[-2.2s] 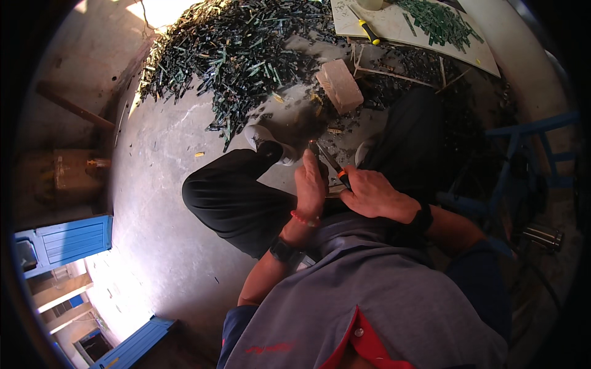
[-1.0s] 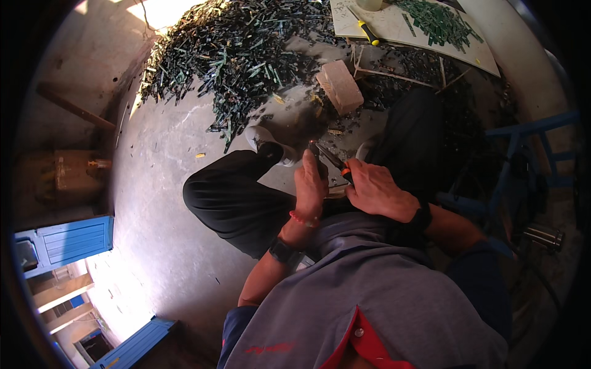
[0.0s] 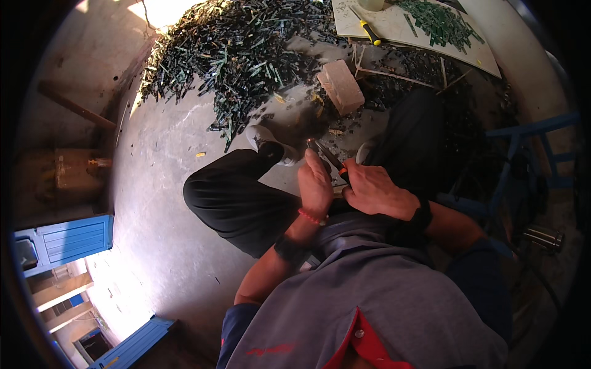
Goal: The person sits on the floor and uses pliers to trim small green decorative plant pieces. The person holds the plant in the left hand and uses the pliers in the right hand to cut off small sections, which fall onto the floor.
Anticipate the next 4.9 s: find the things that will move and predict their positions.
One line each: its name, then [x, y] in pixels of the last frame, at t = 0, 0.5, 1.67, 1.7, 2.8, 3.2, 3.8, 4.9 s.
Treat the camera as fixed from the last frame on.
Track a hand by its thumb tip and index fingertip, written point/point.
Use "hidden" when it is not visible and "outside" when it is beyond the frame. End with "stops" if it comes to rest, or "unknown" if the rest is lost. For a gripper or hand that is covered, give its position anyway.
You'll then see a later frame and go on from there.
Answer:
orange and black needle-nose pliers: [342, 170] [338, 171] [350, 152] [351, 151] [345, 167] [342, 171] [343, 169] [341, 157]
right hand: [350, 188]/[351, 172] [344, 193]/[344, 181] [352, 164]/[350, 146] [353, 160]/[351, 143] [353, 182]/[352, 163] [350, 186]/[348, 168] [350, 185]/[350, 167] [348, 165]/[351, 156]

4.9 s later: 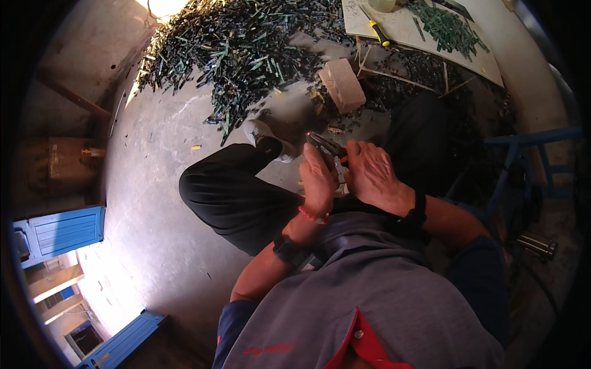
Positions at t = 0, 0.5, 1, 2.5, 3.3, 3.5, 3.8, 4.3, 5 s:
orange and black needle-nose pliers: [344, 157] [347, 152] [340, 164] [358, 170] [369, 172] [371, 173] [376, 179] stops
small dark green strip: [317, 147] [317, 154] [313, 145] [323, 155] [328, 159] [330, 161] [336, 164] stops
left hand: [305, 141]/[327, 165] [305, 147]/[326, 172] [306, 140]/[325, 166] [316, 149]/[323, 176] [327, 177]/[327, 166] [329, 169]/[330, 176] [327, 158]/[329, 188] [334, 187]/[331, 172] [335, 185]/[330, 164]
right hand: [351, 165]/[354, 156] [356, 153]/[355, 148] [346, 178]/[342, 164] [370, 183]/[357, 189] [378, 183]/[369, 196] [380, 183]/[372, 196] [384, 189]/[374, 202] [381, 185]/[376, 204] [379, 188]/[373, 204]

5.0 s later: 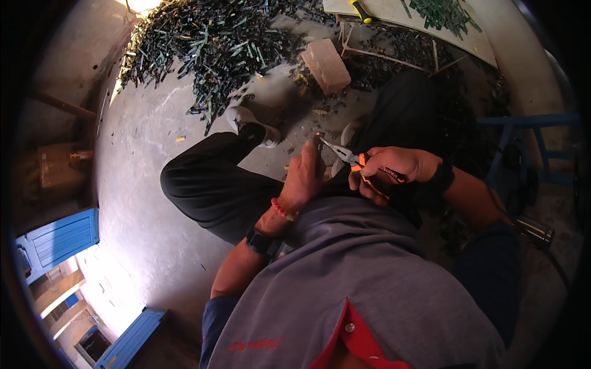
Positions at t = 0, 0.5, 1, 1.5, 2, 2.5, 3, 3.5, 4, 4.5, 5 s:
left hand: [319, 169]/[313, 147] [322, 178]/[323, 157] [323, 158]/[321, 180] [319, 151]/[320, 177] [310, 142]/[314, 176] [311, 143]/[313, 174] [317, 159]/[315, 163] [321, 160]/[318, 164] [305, 139]/[320, 173] [322, 169]/[319, 158] [307, 141]/[317, 176]
right hand: [363, 173]/[358, 189] [373, 173]/[366, 190] [367, 172]/[367, 191] [363, 172]/[360, 193] [367, 175]/[357, 196] [361, 172]/[354, 195] [359, 169]/[353, 197] [356, 166]/[345, 197] [353, 166]/[345, 195] [362, 185]/[356, 195] [368, 190]/[353, 188]

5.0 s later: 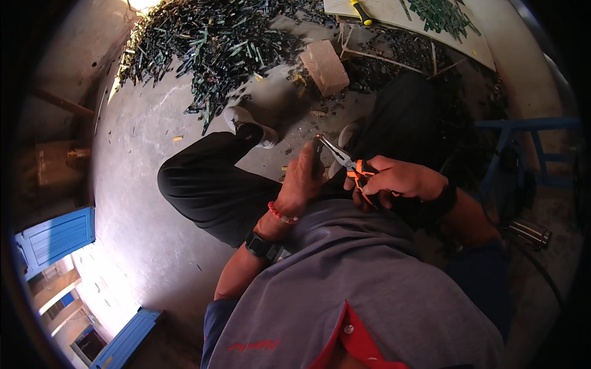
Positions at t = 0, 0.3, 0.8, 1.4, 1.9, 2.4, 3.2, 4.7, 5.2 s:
left hand: [306, 142]/[315, 177] [309, 145]/[314, 177] [310, 146]/[315, 176] [308, 140]/[316, 174] [319, 163]/[317, 162] [311, 147]/[316, 176] [321, 165]/[316, 156] [317, 157]/[315, 166] [320, 167]/[315, 159]
right hand: [367, 191]/[351, 190] [366, 190]/[350, 191] [365, 186]/[351, 191] [366, 184]/[352, 193] [362, 178]/[353, 190] [355, 170]/[356, 189] [358, 177]/[356, 191] [364, 170]/[363, 190] [359, 170]/[364, 187]

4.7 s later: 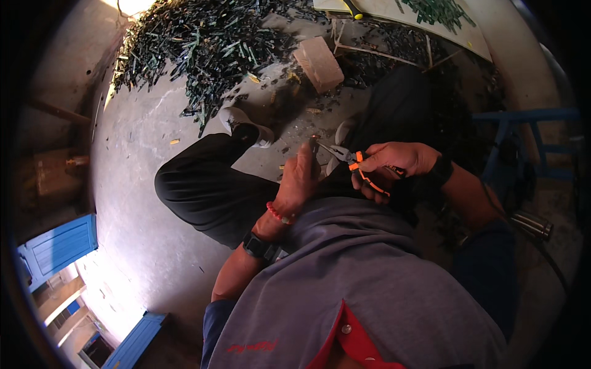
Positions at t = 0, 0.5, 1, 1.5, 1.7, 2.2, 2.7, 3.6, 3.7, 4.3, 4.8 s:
orange and black needle-nose pliers: [356, 161] [352, 159] [354, 164] [355, 165] [356, 163] [356, 164] [356, 166] [355, 164] [355, 164] [353, 160] [353, 148]
left hand: [312, 156]/[311, 165] [316, 166]/[310, 157] [308, 147]/[310, 171] [314, 160]/[311, 168] [314, 157]/[314, 170] [306, 145]/[311, 179] [314, 162]/[313, 169] [316, 173]/[311, 155] [315, 173]/[310, 156] [315, 167]/[310, 159] [299, 139]/[310, 172]
right hand: [360, 167]/[359, 187] [355, 168]/[360, 185] [356, 174]/[354, 187] [361, 176]/[356, 189] [362, 175]/[359, 189] [361, 175]/[358, 190] [361, 178]/[358, 191] [356, 171]/[357, 188] [356, 171]/[358, 188] [354, 173]/[360, 183] [354, 159]/[360, 150]

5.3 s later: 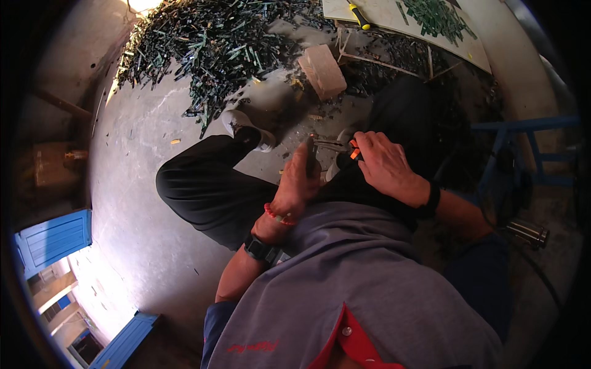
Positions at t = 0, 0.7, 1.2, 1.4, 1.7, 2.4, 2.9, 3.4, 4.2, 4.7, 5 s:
orange and black needle-nose pliers: [354, 149] [349, 139] [343, 134] [340, 133] [335, 132] [330, 138] [324, 152] [335, 137] [340, 129] [335, 144] [341, 133]
small dark green strip: [311, 151] [307, 150] [306, 144] [305, 145] [302, 145] [298, 145] [295, 134] [298, 137] [302, 144] stops
left hand: [300, 141]/[309, 172] [296, 141]/[309, 170] [294, 137]/[312, 161] [293, 139]/[311, 158] [292, 138]/[311, 156] [288, 138]/[307, 156] [289, 128]/[302, 149] [288, 131]/[304, 152] [293, 138]/[307, 157] stops
right hand: [364, 155]/[362, 142] [362, 147]/[355, 117] [355, 139]/[349, 115] [354, 138]/[347, 116] [347, 134]/[342, 119] [339, 141]/[339, 134] [321, 171]/[324, 172] [340, 150]/[342, 137] [351, 128]/[348, 118] [345, 152]/[341, 140] [352, 138]/[347, 126]

